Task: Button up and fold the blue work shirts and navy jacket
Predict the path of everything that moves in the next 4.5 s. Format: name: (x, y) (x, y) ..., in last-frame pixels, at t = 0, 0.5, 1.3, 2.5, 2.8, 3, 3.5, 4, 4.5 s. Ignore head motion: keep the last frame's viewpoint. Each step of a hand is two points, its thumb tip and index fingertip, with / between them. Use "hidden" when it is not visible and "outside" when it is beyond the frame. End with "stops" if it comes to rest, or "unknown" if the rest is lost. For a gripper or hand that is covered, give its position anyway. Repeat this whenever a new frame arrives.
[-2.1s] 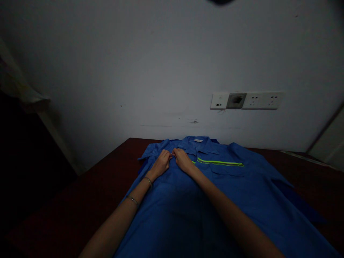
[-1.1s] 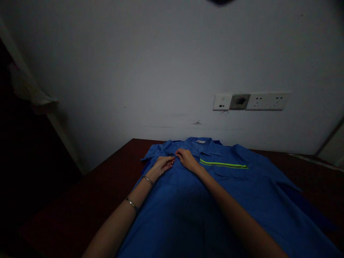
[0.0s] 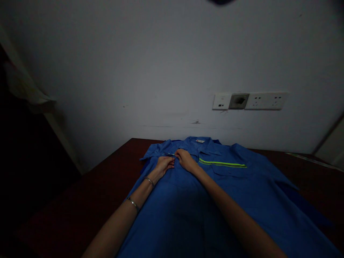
left hand: (176, 159)/(175, 161) (174, 167)/(172, 169) (214, 170)/(213, 170) (225, 173)/(226, 174) (225, 173)/(226, 175) (224, 173)/(226, 175) (225, 173)/(228, 172) (226, 172)/(226, 173) (227, 168)/(229, 168)
right hand: (178, 155)/(175, 156) (180, 151)/(178, 150) (236, 171)/(233, 172) (231, 170)/(231, 174) (230, 170)/(230, 174) (232, 172)/(229, 173) (232, 170)/(229, 170) (235, 168)/(231, 168) (230, 166)/(226, 166)

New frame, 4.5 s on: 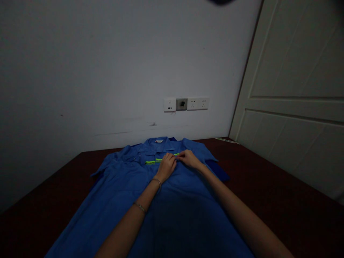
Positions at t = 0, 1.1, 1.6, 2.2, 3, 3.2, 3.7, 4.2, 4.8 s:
blue work shirt with neon stripe: (157, 195) (157, 195) (157, 195) (158, 195) (156, 202) (157, 207) (158, 213) (158, 210) (155, 205)
left hand: (176, 161)/(178, 161) (177, 161)/(177, 160) (177, 160)/(177, 159) (178, 162)/(179, 163) (153, 176)/(153, 179) (156, 190)/(152, 197) (159, 196)/(155, 201) (159, 194)/(154, 205) (154, 204)/(156, 200)
right hand: (178, 158)/(176, 160) (178, 155)/(178, 159) (178, 155)/(177, 159) (180, 153)/(179, 155) (164, 174)/(161, 177) (165, 189)/(162, 194) (162, 204)/(160, 202) (161, 205)/(160, 203) (162, 198)/(157, 198)

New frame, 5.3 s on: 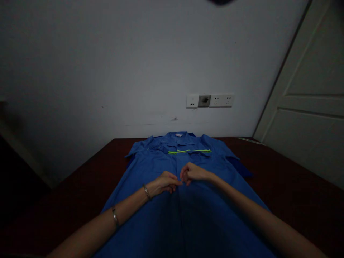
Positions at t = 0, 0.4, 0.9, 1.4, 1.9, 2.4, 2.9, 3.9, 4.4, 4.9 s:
left hand: (184, 185)/(178, 184) (184, 185)/(178, 186) (183, 182)/(179, 182) (183, 183)/(179, 183) (184, 182)/(179, 182) (184, 183)/(179, 183) (184, 184)/(179, 185) (182, 170)/(182, 169) (181, 169)/(183, 170) (182, 171)/(183, 172)
right hand: (185, 179)/(182, 180) (186, 181)/(182, 180) (185, 180)/(183, 179) (184, 179)/(184, 179) (187, 178)/(184, 179) (185, 179)/(184, 178) (184, 179)/(183, 179) (186, 167)/(184, 168) (183, 171)/(183, 169) (186, 171)/(182, 168)

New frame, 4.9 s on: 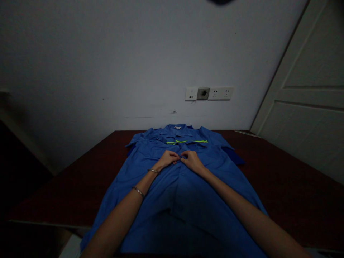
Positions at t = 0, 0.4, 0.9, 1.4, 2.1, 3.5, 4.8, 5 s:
blue work shirt with neon stripe: (179, 175) (179, 173) (179, 170) stops
left hand: (179, 159)/(180, 159) (178, 159)/(180, 159) (180, 158)/(178, 159) (184, 167)/(179, 172) (182, 160)/(181, 161) (182, 163)/(180, 162) (181, 158)/(179, 155) (181, 158)/(179, 156)
right hand: (182, 158)/(179, 156) (184, 157)/(182, 156) (187, 156)/(184, 155) (186, 152)/(184, 151) (185, 157)/(182, 156) (183, 161)/(182, 161) (184, 155)/(182, 156) (182, 156)/(182, 156)

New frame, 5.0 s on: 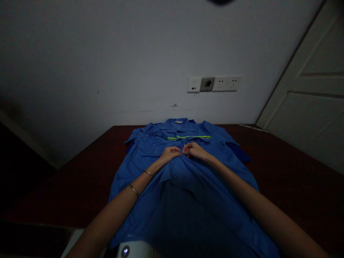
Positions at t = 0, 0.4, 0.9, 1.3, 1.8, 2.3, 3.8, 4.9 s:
left hand: (182, 155)/(180, 152) (183, 155)/(180, 155) (182, 159)/(180, 160) (184, 156)/(181, 157) (182, 158)/(179, 160) (179, 152)/(179, 155) stops
right hand: (184, 153)/(183, 153) (184, 153)/(183, 154) (183, 154)/(183, 155) (183, 153)/(184, 154) (183, 153)/(183, 154) (184, 152)/(183, 152) (186, 155)/(181, 154) (194, 146)/(191, 145)

